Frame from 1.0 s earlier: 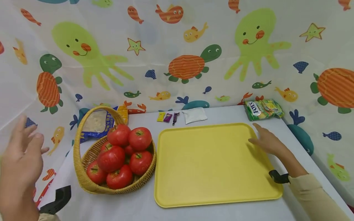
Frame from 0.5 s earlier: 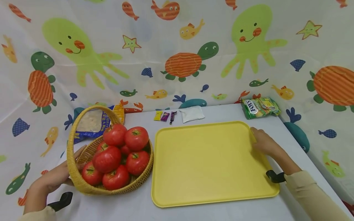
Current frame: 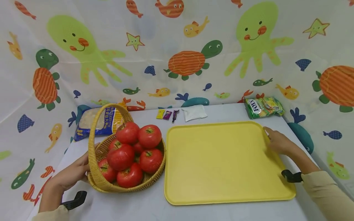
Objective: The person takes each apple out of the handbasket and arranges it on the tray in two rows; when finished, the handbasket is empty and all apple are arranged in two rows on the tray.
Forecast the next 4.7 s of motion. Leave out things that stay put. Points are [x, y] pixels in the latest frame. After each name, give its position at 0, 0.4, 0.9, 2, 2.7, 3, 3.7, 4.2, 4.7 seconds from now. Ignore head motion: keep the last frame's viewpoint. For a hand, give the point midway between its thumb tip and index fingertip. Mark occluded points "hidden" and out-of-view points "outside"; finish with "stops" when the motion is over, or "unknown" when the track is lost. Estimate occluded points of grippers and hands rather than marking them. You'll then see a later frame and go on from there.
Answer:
wicker basket with handle: [127, 162] [140, 162] [143, 162] stops
yellow tray: [223, 161] [235, 162] [239, 161] stops
red apple: [149, 136] [163, 136] [166, 137] [165, 137] [191, 122] [189, 128] [188, 131] stops
red apple: [121, 157] [134, 156] [137, 157] stops
red apple: [128, 133] [141, 132] [144, 133] stops
red apple: [151, 160] [164, 160] [171, 156] stops
red apple: [138, 148] [151, 147] [162, 140] stops
left hand: [94, 154] [106, 154] [111, 150] stops
right hand: [266, 137] [278, 135] [252, 125] [160, 134] [186, 120] [184, 126] [183, 129] [183, 129] [192, 120]

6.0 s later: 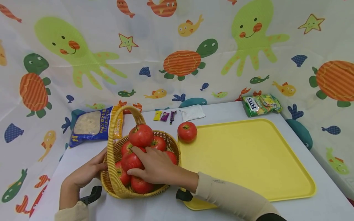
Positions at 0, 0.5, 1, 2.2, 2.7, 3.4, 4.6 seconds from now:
red apple: [134, 161] [134, 161] [135, 165] [212, 120] [214, 126] [211, 128] [211, 129]
right hand: [124, 161] [126, 159] [128, 164] [207, 118] [210, 124] [207, 127] [213, 111]

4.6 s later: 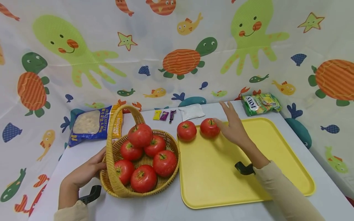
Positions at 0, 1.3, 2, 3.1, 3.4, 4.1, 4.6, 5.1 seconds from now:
red apple: [141, 135] [138, 136] [141, 139] [173, 132] [198, 123] [234, 119] [233, 122] [234, 124]
right hand: [213, 110] [131, 133] [134, 137] [167, 130] [193, 121] [230, 115] [230, 119] [232, 121]

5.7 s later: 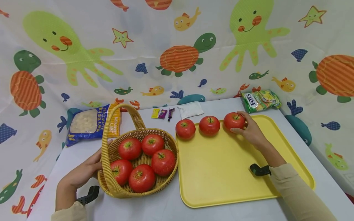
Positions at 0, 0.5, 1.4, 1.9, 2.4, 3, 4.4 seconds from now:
red apple: [163, 162] [163, 162] [163, 162] [161, 162] [162, 163] [152, 152] [164, 141]
right hand: [232, 120] [232, 120] [173, 137] [153, 164] [154, 164] [143, 154] [156, 141]

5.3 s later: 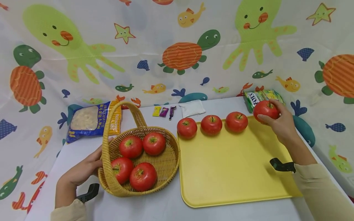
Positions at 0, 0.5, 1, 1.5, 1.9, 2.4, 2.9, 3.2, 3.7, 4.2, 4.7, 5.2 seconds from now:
red apple: [266, 112] [264, 118] stops
red apple: [154, 143] [154, 143] [154, 143] [154, 143] [154, 143] [154, 143] [154, 143] [154, 143] [153, 145] [155, 150] stops
right hand: [261, 105] [260, 113] [259, 114] [258, 114] [258, 114] [262, 103] [183, 119] [149, 144] [146, 148] [148, 154] [148, 155] [146, 157]

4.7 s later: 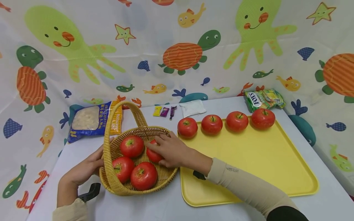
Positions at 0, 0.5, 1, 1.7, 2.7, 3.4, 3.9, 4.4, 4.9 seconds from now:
red apple: [157, 150] [155, 151] [158, 141] [190, 132] [191, 151] [192, 152] [191, 151] [188, 151] [188, 151]
right hand: [149, 155] [146, 156] [149, 141] [182, 131] [184, 152] [184, 152] [184, 152] [187, 147] [160, 145]

